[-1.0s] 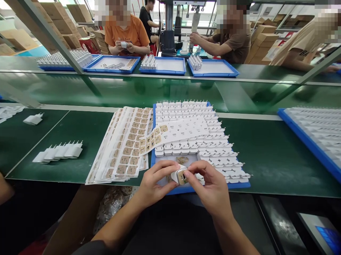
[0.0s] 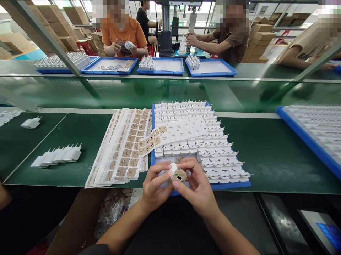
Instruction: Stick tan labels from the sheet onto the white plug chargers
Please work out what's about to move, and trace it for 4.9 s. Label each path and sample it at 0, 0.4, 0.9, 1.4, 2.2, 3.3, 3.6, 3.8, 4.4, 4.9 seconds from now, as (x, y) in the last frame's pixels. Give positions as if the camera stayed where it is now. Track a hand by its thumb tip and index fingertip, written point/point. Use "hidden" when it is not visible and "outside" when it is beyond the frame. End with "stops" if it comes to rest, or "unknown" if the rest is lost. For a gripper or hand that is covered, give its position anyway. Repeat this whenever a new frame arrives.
white plug charger: (176, 174) (177, 174) (177, 178) (178, 179) (178, 181) (177, 180) (177, 180) (177, 181) (177, 180) (179, 186)
tan label: (180, 176) (182, 177) (181, 186) (181, 183) (182, 189) (183, 187) (181, 189) stops
left hand: (175, 179)/(173, 175) (175, 179)/(174, 179) (175, 181)/(177, 185) (177, 183)/(175, 181) (175, 186)/(177, 186) (172, 184)/(176, 188) (172, 185)/(176, 189) (171, 184)/(175, 189) (173, 184)/(177, 188) (179, 190)/(178, 184)
right hand: (174, 181)/(178, 168) (177, 179)/(180, 172) (182, 178)/(183, 178) (186, 177)/(181, 172) (188, 182)/(187, 180) (183, 184)/(182, 178) (183, 183)/(183, 180) (182, 182)/(183, 182) (182, 181)/(184, 182) (185, 178)/(183, 180)

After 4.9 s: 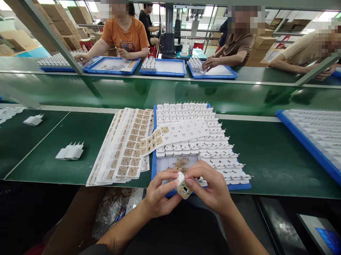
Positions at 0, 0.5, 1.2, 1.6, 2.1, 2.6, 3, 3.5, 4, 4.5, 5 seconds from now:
white plug charger: (182, 186) (163, 169) (80, 149) (71, 150) stops
tan label: (184, 190) (185, 164) hidden hidden hidden hidden hidden hidden hidden hidden hidden
tan label: hidden hidden hidden hidden hidden hidden hidden hidden (172, 124) (178, 149) (185, 158)
left hand: (181, 190)/(180, 183) (163, 175)/(159, 162) (86, 152)/(77, 152) (94, 143)/(86, 141) (161, 127)/(159, 127) (162, 129)/(157, 127) (161, 129)/(157, 131) (162, 131)/(157, 134) (159, 130)/(158, 122) (181, 154)/(180, 148) (185, 162)/(183, 159)
right hand: (188, 178)/(185, 179) (193, 164)/(190, 164) (196, 161)/(194, 155) (200, 150)/(195, 146) (163, 130)/(160, 128) (163, 127)/(161, 130) (164, 127)/(163, 130) (162, 131)/(161, 129) (174, 122)/(172, 119) (182, 145)/(179, 144) (186, 153)/(184, 153)

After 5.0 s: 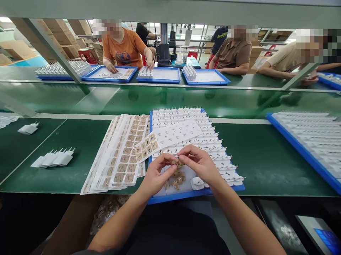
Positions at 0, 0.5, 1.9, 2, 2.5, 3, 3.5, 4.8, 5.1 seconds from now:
white plug charger: (197, 183) (198, 184) (179, 178) (179, 179) (179, 179) (178, 179) (177, 178) stops
tan label: (178, 161) (214, 172) (184, 184) (183, 183) (182, 183) (180, 182) (178, 182) (179, 182) (178, 185)
left hand: (178, 165)/(177, 162) (203, 195)/(204, 180) (178, 187)/(178, 172) (179, 187)/(179, 172) (179, 187)/(179, 172) (177, 186)/(178, 174) (176, 185)/(176, 175) (175, 182)/(176, 182) (175, 183)/(176, 184)
right hand: (179, 156)/(177, 156) (221, 170)/(219, 171) (190, 179)/(190, 179) (190, 178)/(189, 178) (189, 177)/(188, 178) (184, 176)/(185, 177) (182, 174)/(184, 174) (178, 177)/(178, 174) (179, 176)/(179, 176)

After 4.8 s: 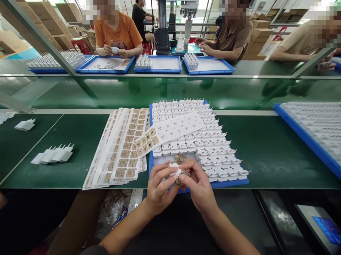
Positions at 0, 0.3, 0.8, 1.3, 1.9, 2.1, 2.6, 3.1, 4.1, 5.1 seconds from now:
white plug charger: (176, 173) (178, 175) (178, 173) (178, 175) (177, 177) (176, 176) (150, 164) (72, 153) stops
partly used label sheet: (169, 131) (169, 131) (169, 131) (169, 131) (169, 131) (169, 131) (169, 131) (169, 131) (163, 131) (165, 130)
tan label: (181, 179) (180, 181) (179, 174) (180, 181) (179, 179) (177, 177) (180, 156) (179, 155) hidden hidden
left hand: (178, 178)/(179, 179) (178, 179)/(178, 181) (178, 178)/(174, 174) (178, 180)/(178, 180) (179, 183)/(175, 176) (178, 182)/(174, 173) (148, 170)/(146, 155) (76, 156)/(65, 156) (146, 131)/(144, 132) (151, 138)/(148, 138)
right hand: (180, 173)/(180, 171) (181, 173)/(181, 173) (177, 180)/(178, 167) (183, 171)/(182, 172) (184, 168)/(181, 169) (183, 169)/(179, 172) (185, 161)/(181, 155) (185, 160)/(183, 156) (147, 128)/(144, 128) (152, 134)/(152, 132)

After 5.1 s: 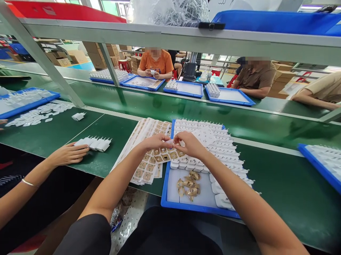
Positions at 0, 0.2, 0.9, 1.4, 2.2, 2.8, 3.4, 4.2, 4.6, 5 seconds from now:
white plug charger: (198, 168) (198, 168) hidden hidden (200, 169) (196, 184) (197, 185) stops
tan label: hidden hidden (186, 148) (199, 169) (232, 191) (203, 196) (205, 190) (203, 188) (202, 188) (200, 188)
left hand: (175, 148)/(170, 148) (174, 148)/(171, 149) (187, 159)/(187, 151) (198, 173)/(199, 172) (199, 173)/(201, 170) (195, 186)/(196, 173) (196, 194)/(201, 177) (198, 194)/(204, 178) stops
right hand: (175, 145)/(175, 144) (177, 144)/(175, 142) (189, 149)/(188, 149) (204, 164)/(202, 164) (244, 191)/(240, 193) (209, 192)/(209, 193) (211, 187)/(212, 188) (209, 184)/(210, 185) (209, 185)/(209, 186) (205, 184)/(207, 186)

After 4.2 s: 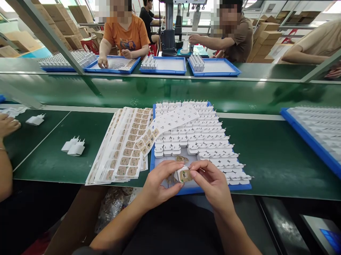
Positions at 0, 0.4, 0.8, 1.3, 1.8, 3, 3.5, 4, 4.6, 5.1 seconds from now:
white plug charger: (182, 174) (182, 174) (181, 174) (180, 174) (178, 169) (179, 170) (179, 170) (179, 171) (177, 173) (126, 153)
tan label: (185, 176) (184, 176) (182, 176) (181, 175) (179, 170) (181, 176) (180, 171) (180, 176) (178, 174) (184, 153)
left hand: (181, 182)/(185, 166) (182, 182)/(185, 166) (181, 182)/(185, 167) (180, 181)/(184, 166) (178, 177)/(177, 165) (183, 178)/(182, 173) (179, 178)/(175, 167) (182, 179)/(180, 173) (179, 179)/(176, 167) (131, 159)/(125, 147)
right hand: (192, 171)/(192, 171) (191, 171)/(191, 172) (187, 171)/(189, 172) (186, 169)/(187, 172) (181, 173)/(179, 163) (185, 170)/(183, 170) (180, 174)/(179, 164) (184, 169)/(183, 169) (185, 173)/(179, 174) (190, 159)/(187, 152)

